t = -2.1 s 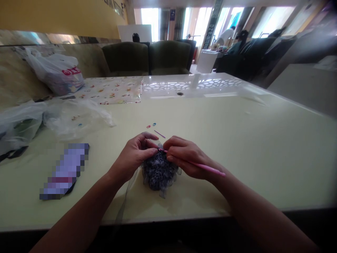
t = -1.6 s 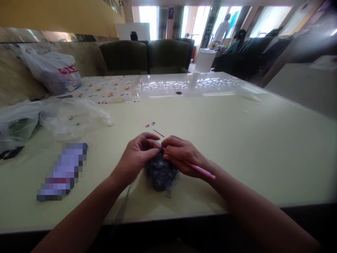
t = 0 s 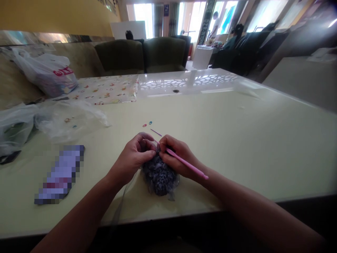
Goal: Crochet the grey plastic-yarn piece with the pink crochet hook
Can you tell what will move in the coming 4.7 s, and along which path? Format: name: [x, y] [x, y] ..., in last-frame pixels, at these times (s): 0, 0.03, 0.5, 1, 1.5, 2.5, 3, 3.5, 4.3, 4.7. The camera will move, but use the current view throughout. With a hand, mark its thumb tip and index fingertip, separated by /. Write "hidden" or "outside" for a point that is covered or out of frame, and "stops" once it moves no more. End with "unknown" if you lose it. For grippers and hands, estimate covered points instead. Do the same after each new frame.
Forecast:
pink crochet hook: [182, 161] [182, 161] [185, 159] [182, 163] [188, 158] [189, 162] [185, 166] [179, 166] [171, 169] [176, 171]
grey plastic-yarn crochet piece: [160, 174] [160, 174] [160, 174] [160, 177] [161, 177] [158, 178] [157, 173] [156, 172] [156, 168] [158, 176]
left hand: [158, 153]/[154, 142] [158, 153]/[154, 143] [160, 154]/[157, 144] [158, 156]/[155, 147] [156, 157]/[153, 148] [155, 155]/[153, 147] [155, 150]/[149, 144] [158, 148]/[153, 146] [157, 145]/[146, 128] [158, 148]/[162, 135]
right hand: [164, 156]/[165, 155] [164, 156]/[165, 155] [164, 154]/[166, 152] [163, 159]/[166, 157] [165, 151]/[166, 158] [162, 161]/[168, 167] [159, 158]/[165, 165] [157, 155]/[161, 161] [157, 149]/[164, 155] [160, 155]/[168, 161]

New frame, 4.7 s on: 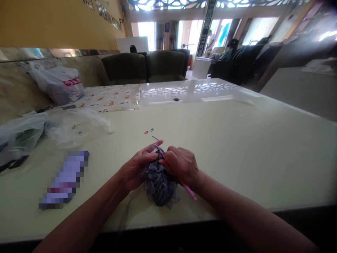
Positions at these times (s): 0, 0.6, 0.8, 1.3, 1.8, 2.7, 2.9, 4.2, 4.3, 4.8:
pink crochet hook: [176, 176] [182, 175] [182, 174] [178, 177] [177, 178] [179, 172] [179, 176] [179, 166] [179, 167] [178, 172]
grey plastic-yarn crochet piece: [159, 181] [148, 177] [149, 175] [147, 176] [149, 175] [150, 173] [154, 173] [151, 171] [151, 171] [148, 171]
left hand: [160, 154]/[164, 141] [151, 153]/[154, 133] [153, 152]/[153, 132] [152, 158]/[153, 134] [154, 156]/[155, 137] [153, 157]/[157, 139] [154, 156]/[157, 139] [154, 153]/[155, 139] stops
right hand: [161, 161]/[168, 166] [164, 160]/[171, 169] [164, 159]/[170, 167] [161, 159]/[169, 167] [163, 157]/[169, 166] [163, 158]/[172, 167] [162, 158]/[172, 166] [162, 153]/[171, 162] [162, 154]/[169, 162] [161, 157]/[169, 165]

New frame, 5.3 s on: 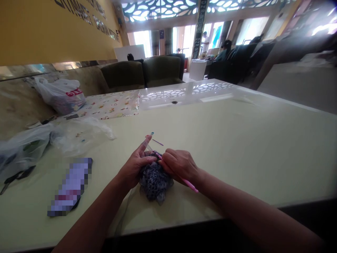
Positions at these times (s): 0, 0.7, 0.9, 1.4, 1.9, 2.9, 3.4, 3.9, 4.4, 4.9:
pink crochet hook: [177, 175] [176, 181] [178, 173] [181, 168] [183, 155] [182, 154] [181, 152] stops
grey plastic-yarn crochet piece: [155, 179] [148, 177] [149, 175] [149, 171] [157, 179] [153, 193] [157, 186] [161, 180] stops
left hand: [158, 158]/[152, 136] [150, 159]/[155, 144] [151, 160]/[156, 142] [150, 157]/[153, 141] [159, 160]/[159, 141] [158, 163]/[163, 141] [161, 162]/[157, 136] [162, 159]/[153, 135] [156, 155]/[153, 136] [154, 154]/[150, 136]
right hand: [161, 159]/[168, 166] [164, 163]/[169, 171] [161, 160]/[170, 168] [163, 157]/[176, 165] [162, 151]/[172, 160] [166, 151]/[172, 161] [166, 149]/[174, 159] [166, 146]/[173, 156] stops

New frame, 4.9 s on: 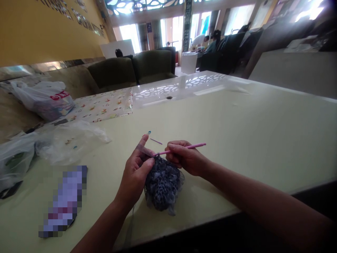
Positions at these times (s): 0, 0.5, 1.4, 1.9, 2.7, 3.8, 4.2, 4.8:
pink crochet hook: [181, 149] [183, 149] [185, 156] [185, 157] [186, 156] [182, 166] [176, 178] [189, 166]
grey plastic-yarn crochet piece: [163, 184] [163, 182] [159, 180] [159, 179] [160, 178] [158, 198] [160, 192] [151, 199]
left hand: [154, 157]/[147, 136] [156, 155]/[146, 135] [151, 151]/[144, 136] [151, 151]/[144, 136] [155, 156]/[138, 133] [164, 168]/[147, 134] [163, 161]/[146, 134] [152, 166]/[148, 131]
right hand: [167, 145]/[174, 159] [166, 146]/[176, 159] [164, 152]/[166, 162] [164, 152]/[165, 161] [165, 150]/[167, 159] [161, 164]/[167, 170] [165, 159]/[170, 170] [169, 162]/[176, 171]

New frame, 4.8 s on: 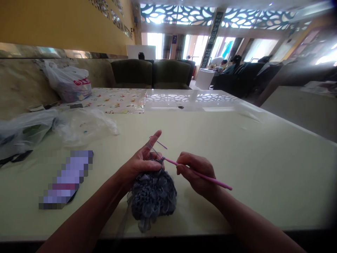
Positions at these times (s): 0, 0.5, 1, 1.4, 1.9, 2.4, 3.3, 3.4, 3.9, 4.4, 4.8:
pink crochet hook: [195, 173] [190, 175] [200, 168] [199, 173] [198, 174] [196, 178] [194, 168] [193, 168] [191, 171] [189, 174] [182, 180]
grey plastic-yarn crochet piece: [153, 195] [157, 198] [158, 188] [154, 186] [154, 185] [156, 185] [159, 181] [158, 180] [158, 181] [159, 181] [161, 181]
left hand: [160, 165]/[160, 133] [170, 173]/[173, 145] [164, 166]/[169, 154] [163, 165]/[166, 163] [162, 165]/[165, 163] [161, 166]/[165, 165] [162, 159]/[163, 159] [161, 158]/[164, 153] [162, 159]/[165, 153] [161, 159]/[164, 148] [160, 158]/[164, 149]
right hand: [176, 165]/[181, 175] [170, 169]/[168, 166] [179, 162]/[175, 166] [176, 168]/[173, 172] [175, 169]/[172, 173] [173, 170]/[174, 176] [172, 162]/[171, 167] [173, 161]/[170, 167] [171, 164]/[170, 170] [170, 164]/[170, 171] [166, 163]/[169, 171]

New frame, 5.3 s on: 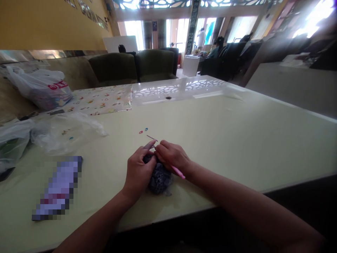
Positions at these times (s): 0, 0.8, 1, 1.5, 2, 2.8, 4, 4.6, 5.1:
pink crochet hook: [170, 164] [175, 157] [173, 160] [169, 166] [169, 168] [177, 166] [176, 164] [176, 153] [175, 155]
grey plastic-yarn crochet piece: [159, 176] [152, 170] [152, 171] [153, 172] [153, 174] [155, 176] [143, 170] [153, 173] [153, 179]
left hand: [154, 154]/[155, 142] [150, 149]/[149, 137] [150, 150]/[150, 140] [148, 151]/[149, 139] [151, 151]/[150, 139] [151, 153]/[155, 139] [146, 154]/[150, 140] [157, 157]/[158, 142] [155, 159]/[160, 144]
right hand: [156, 152]/[159, 157] [158, 152]/[159, 158] [156, 153]/[159, 159] [154, 155]/[158, 159] [153, 155]/[157, 159] [158, 157]/[160, 158] [158, 157]/[163, 163] [158, 149]/[162, 155] [157, 152]/[163, 158]

